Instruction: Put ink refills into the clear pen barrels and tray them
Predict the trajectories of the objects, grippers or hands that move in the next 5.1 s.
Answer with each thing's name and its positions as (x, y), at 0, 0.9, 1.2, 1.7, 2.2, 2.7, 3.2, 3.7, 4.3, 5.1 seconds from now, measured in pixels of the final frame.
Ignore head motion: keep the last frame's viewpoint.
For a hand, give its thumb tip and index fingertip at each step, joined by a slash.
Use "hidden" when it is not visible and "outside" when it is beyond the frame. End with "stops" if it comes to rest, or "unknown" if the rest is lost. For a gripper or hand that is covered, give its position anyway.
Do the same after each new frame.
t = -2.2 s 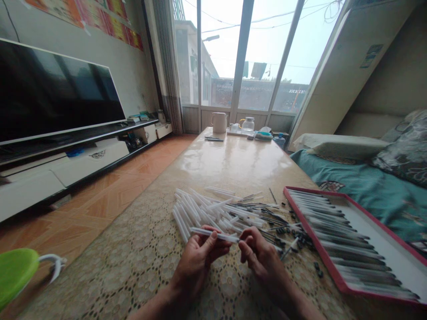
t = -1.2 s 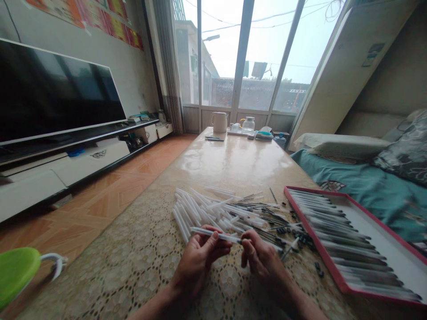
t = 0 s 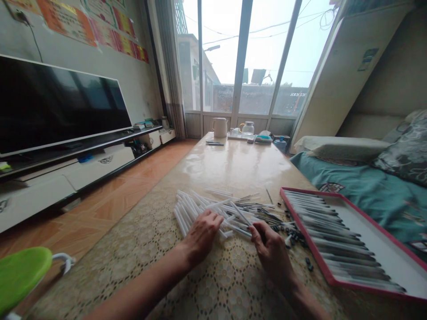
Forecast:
clear pen with black tip: (243, 218) (231, 229) (227, 232) (225, 242) (228, 243) (321, 209) hidden hidden hidden hidden
clear pen with black grip: hidden hidden hidden (251, 235) (251, 235) (251, 235) (251, 235) (249, 234) (269, 196) (265, 198)
small clear pen cap: (218, 216) (204, 226) (207, 230) hidden hidden hidden hidden hidden hidden hidden
left hand: (218, 227)/(228, 228) (207, 225)/(206, 225) (211, 228)/(211, 229) (217, 238)/(218, 238) (219, 240)/(221, 235) (211, 227)/(210, 220) (212, 227)/(211, 222) (213, 231)/(214, 231) stops
right hand: (252, 227)/(249, 231) (247, 235)/(241, 234) (243, 238)/(237, 237) (236, 249)/(237, 257) (233, 248)/(236, 263) (323, 210)/(317, 209) (334, 228)/(329, 221) (261, 242)/(258, 240) (275, 199)/(275, 195) (242, 199)/(241, 201)

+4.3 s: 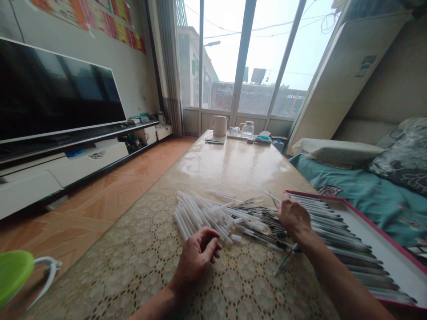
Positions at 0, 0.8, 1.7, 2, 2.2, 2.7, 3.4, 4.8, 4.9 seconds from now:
clear pen barrel: hidden hidden (212, 232) (205, 229) (200, 227) (206, 229) (207, 229) (211, 232) (212, 232)
thin ink refill: hidden hidden (260, 196) (251, 202) (242, 228) (233, 239) hidden hidden hidden
small black pen tip: hidden hidden hidden hidden hidden hidden (278, 225) (237, 235) (237, 235)
left hand: (221, 239)/(221, 239) (220, 237)/(220, 238) (215, 231)/(218, 229) (206, 227)/(209, 227) (199, 226)/(202, 226) (206, 226)/(207, 228) (207, 231)/(209, 228) (214, 232)/(215, 230) (215, 232)/(216, 230)
right hand: (281, 203)/(281, 199) (247, 202)/(245, 204) (253, 199)/(253, 198) (257, 209)/(254, 210) (252, 234)/(250, 236) (246, 247)/(243, 250) (278, 226)/(274, 224) (234, 237)/(235, 237) (235, 237)/(236, 236)

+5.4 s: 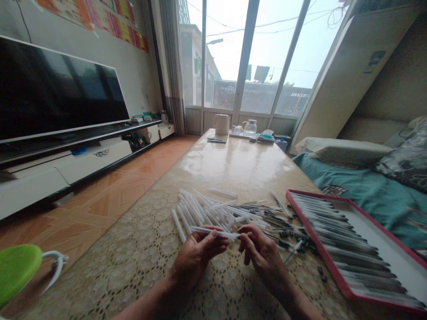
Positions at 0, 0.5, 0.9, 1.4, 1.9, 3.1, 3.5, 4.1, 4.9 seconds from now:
clear pen barrel: (214, 232) (216, 233) (216, 234) (216, 234) (216, 234) (253, 216) (250, 219) (230, 240) (228, 242)
small clear pen cap: hidden hidden hidden hidden hidden hidden (229, 215) (207, 236) (209, 239)
left hand: (219, 232)/(219, 232) (220, 233)/(222, 232) (220, 234)/(222, 233) (221, 234)/(222, 233) (221, 234)/(223, 234) (236, 226)/(237, 222) (233, 220)/(236, 219) (209, 235)/(207, 234) (211, 237)/(210, 237)
right hand: (241, 236)/(239, 240) (240, 238)/(241, 247) (242, 238)/(243, 254) (240, 240)/(240, 249) (240, 240)/(242, 253) (260, 226)/(254, 227) (259, 230)/(254, 224) (249, 251)/(243, 250) (244, 252)/(238, 251)

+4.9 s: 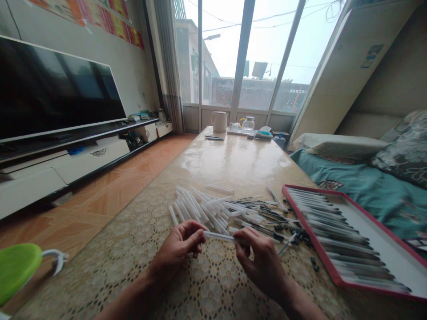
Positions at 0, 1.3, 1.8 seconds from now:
clear pen barrel: (223, 236) (306, 225) (343, 236)
left hand: (206, 231)/(206, 232) (209, 233)/(211, 223) (214, 235)/(215, 231)
right hand: (239, 245)/(233, 245) (293, 227)/(284, 224) (350, 238)/(341, 231)

